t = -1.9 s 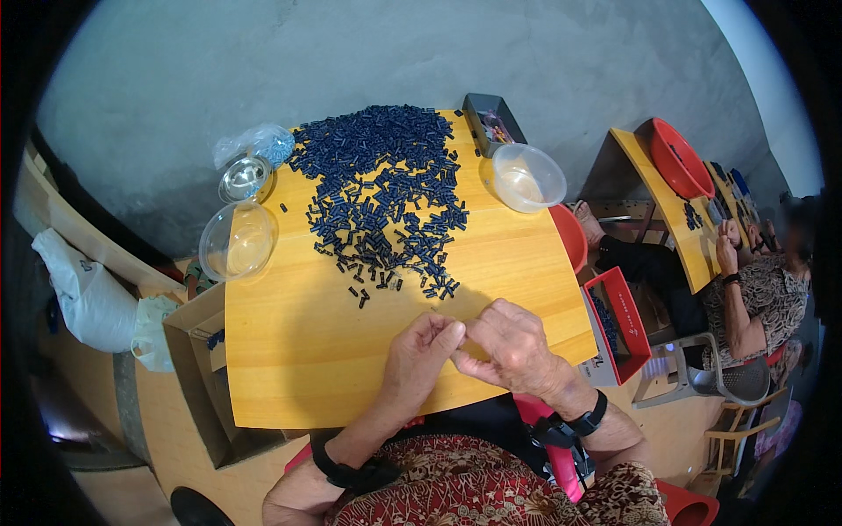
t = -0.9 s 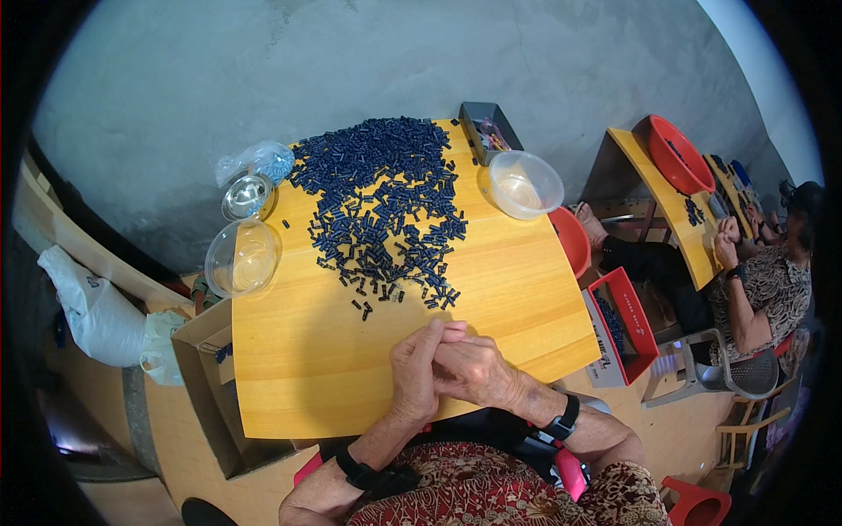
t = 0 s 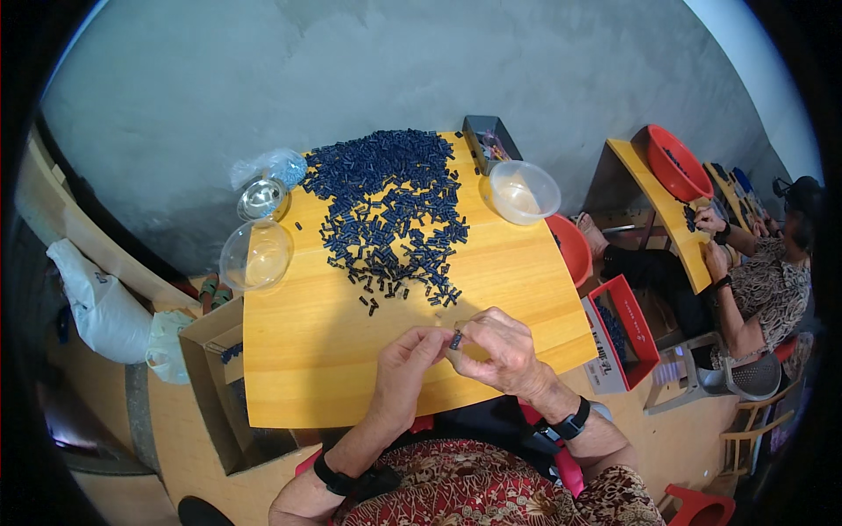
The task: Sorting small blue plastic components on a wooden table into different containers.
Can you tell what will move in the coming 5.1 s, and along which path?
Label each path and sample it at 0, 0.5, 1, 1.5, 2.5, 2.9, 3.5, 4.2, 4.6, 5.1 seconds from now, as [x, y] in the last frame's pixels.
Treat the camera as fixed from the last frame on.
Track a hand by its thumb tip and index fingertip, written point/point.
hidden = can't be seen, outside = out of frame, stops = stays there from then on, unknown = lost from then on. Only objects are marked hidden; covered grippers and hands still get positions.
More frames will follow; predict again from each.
small blue plastic clip assembly: [455, 339] [238, 340] hidden hidden hidden hidden hidden hidden hidden hidden
left hand: [434, 335]/[447, 333] [238, 349]/[235, 336] [201, 384]/[199, 374] [158, 342]/[162, 335] [416, 311]/[407, 273] [432, 343]/[426, 300] [410, 371]/[401, 325] [393, 377]/[403, 367] [377, 362]/[386, 352] [377, 367]/[384, 359]
right hand: [454, 350]/[462, 334] [471, 355]/[469, 341] [474, 360]/[469, 346] [465, 355]/[463, 344] [457, 363]/[457, 356] [458, 362]/[457, 355] [466, 340]/[466, 325] [452, 310]/[451, 304] [445, 217]/[445, 214] [373, 235]/[382, 204]

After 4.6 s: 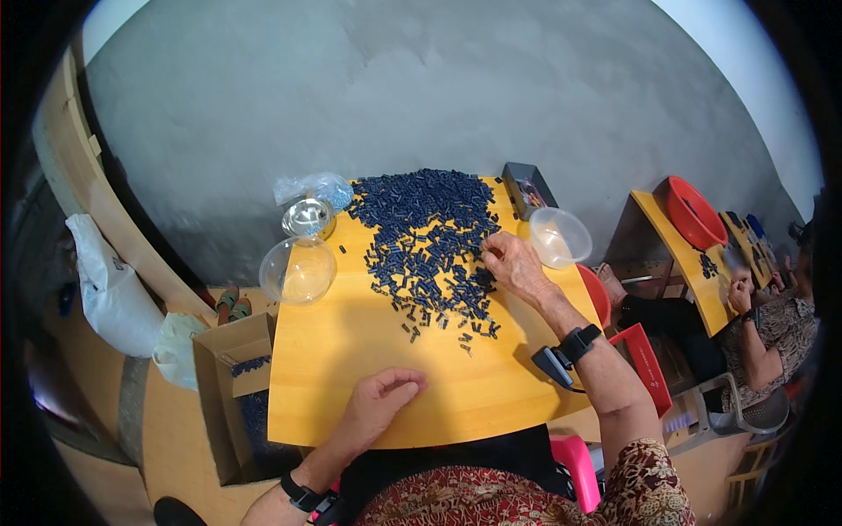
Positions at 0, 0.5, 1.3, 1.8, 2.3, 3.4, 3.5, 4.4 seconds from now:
small blue plastic clip piece: hidden hidden hidden hidden hidden [442, 359] [445, 358] [427, 405]
left hand: [414, 387]/[422, 379] [410, 393]/[417, 386] [421, 402]/[429, 394] [424, 401]/[429, 392] [424, 402]/[429, 393] [434, 362]/[440, 359] [438, 361]/[443, 360] [419, 401]/[425, 398]
right hand: [487, 255]/[487, 253] [415, 266]/[425, 238] [400, 246]/[404, 242] [406, 233]/[407, 233] [401, 247]/[405, 245] [451, 369]/[454, 359] [454, 368]/[457, 356] [431, 411]/[427, 396]

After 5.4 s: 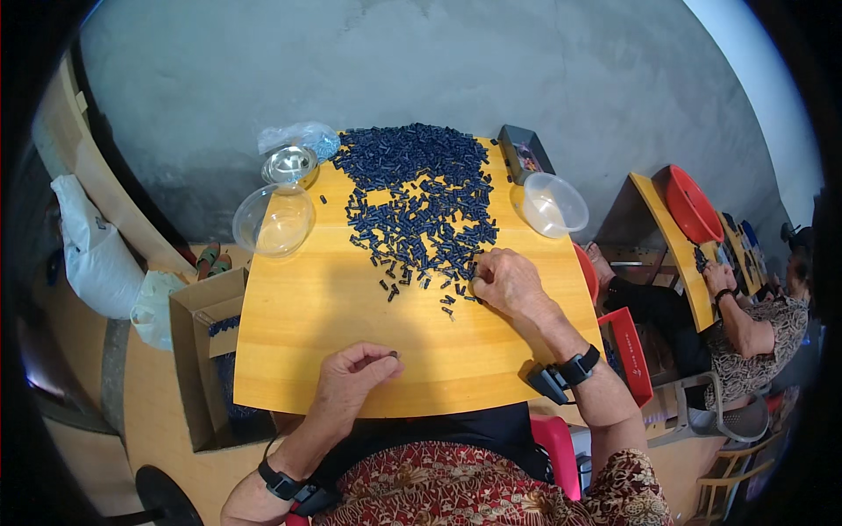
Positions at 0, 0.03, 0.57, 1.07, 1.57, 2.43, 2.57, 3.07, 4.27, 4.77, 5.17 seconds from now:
small blue plastic clip piece: [393, 354] [394, 354] [395, 354] [392, 356] [390, 357] [393, 357] [394, 355] [399, 357] [438, 371] stops
tiny metal spring: [450, 316] [450, 316] [450, 316] [450, 316] [450, 316] [450, 316] [449, 313] [448, 325] [443, 367] hidden hidden
left hand: [391, 361]/[392, 355] [392, 361]/[393, 355] [393, 361]/[395, 356] [389, 363]/[393, 356] [388, 363]/[392, 356] [389, 363]/[394, 357] [390, 362]/[394, 356] [397, 366]/[399, 361] [434, 379]/[434, 371] [429, 376]/[426, 367] [425, 377]/[429, 370]
right hand: [480, 280]/[487, 279] [480, 281]/[487, 280] [510, 274]/[511, 273] [480, 279]/[486, 279] [523, 247]/[529, 249] [480, 303]/[485, 297] [456, 323]/[463, 313] [452, 331]/[461, 333] [449, 371]/[447, 368] [449, 378]/[446, 367] [443, 378]/[443, 368]

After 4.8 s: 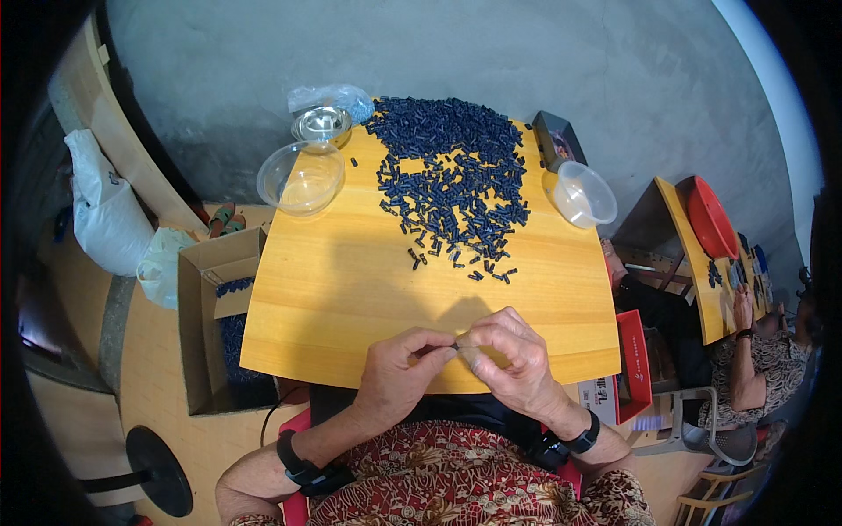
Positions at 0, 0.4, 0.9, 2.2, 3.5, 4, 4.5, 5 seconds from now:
small blue plastic clip piece: [455, 346] [455, 345] [452, 342] [449, 351] [469, 303] [472, 304] [475, 304] [479, 309]
small dark blue plastic clip piece: [510, 271] [510, 271] [510, 271] [510, 271] [509, 286] [498, 298] [486, 311] [487, 316]
left hand: [452, 352]/[449, 342] [448, 353]/[452, 346] [445, 348]/[451, 342] [442, 356]/[447, 348] [466, 311]/[467, 307] [475, 319]/[473, 310] [476, 317]/[473, 306] [479, 320]/[480, 310]
right hand: [473, 356]/[472, 343] [467, 355]/[469, 345] [461, 358]/[466, 337] [457, 362]/[461, 351] [514, 293]/[518, 289] [486, 328]/[479, 299] [492, 325]/[496, 315] [493, 324]/[494, 318]

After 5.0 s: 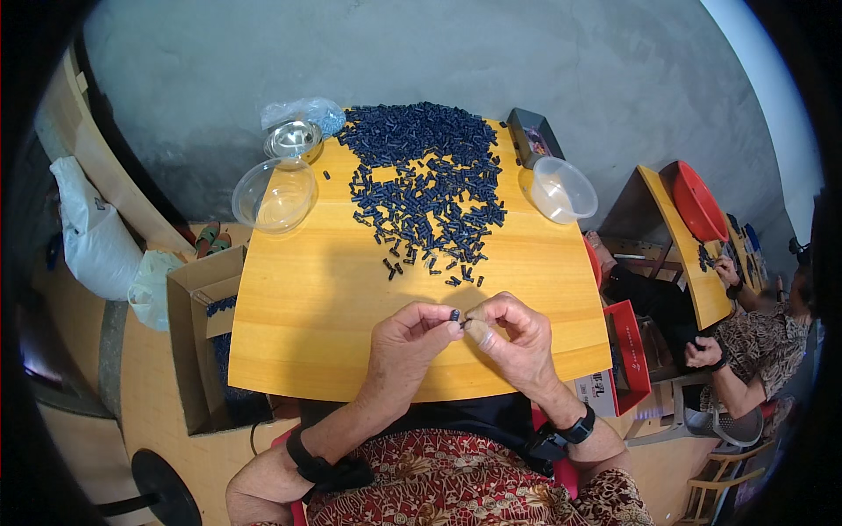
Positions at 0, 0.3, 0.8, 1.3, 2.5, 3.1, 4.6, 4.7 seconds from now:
small blue plastic clip piece: [455, 316] [453, 313] [460, 319] [466, 329] [463, 332] [464, 333] hidden hidden
left hand: [456, 327]/[457, 317] [455, 325]/[454, 315] [460, 332]/[457, 321] [465, 342]/[464, 329] [459, 343]/[463, 334] [454, 330]/[465, 336] [458, 344]/[465, 349] [458, 346]/[465, 351]
right hand: [472, 330]/[472, 324] [473, 328]/[473, 318] [480, 331]/[482, 327] [485, 330]/[488, 321] [469, 338]/[474, 326] [459, 342]/[470, 324] [461, 348]/[471, 336] [461, 349]/[470, 337]

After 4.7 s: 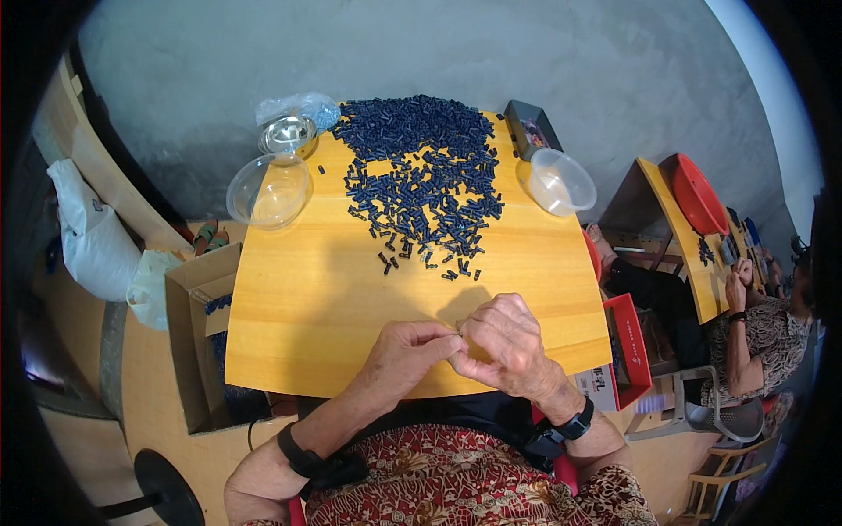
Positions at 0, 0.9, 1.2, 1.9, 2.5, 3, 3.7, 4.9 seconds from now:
small blue plastic clip piece: hidden [461, 330] [464, 335] [462, 343] [447, 351] [435, 357] [463, 324] hidden
small dark blue plastic clip piece: hidden [462, 331] [465, 337] [465, 345] [450, 352] [438, 358] [466, 326] hidden
left hand: [456, 342]/[462, 346] [458, 339]/[463, 340] [459, 344]/[465, 345] [455, 329]/[458, 332] [468, 329]/[495, 321] [425, 302]/[460, 348] [441, 299]/[453, 314] [234, 304]/[241, 292]
right hand: [459, 345]/[467, 332] [462, 340]/[476, 325] [463, 344]/[481, 337] [459, 351]/[483, 344] [436, 368]/[452, 347] [425, 365]/[436, 335] [453, 336]/[474, 329] [450, 333]/[450, 319]

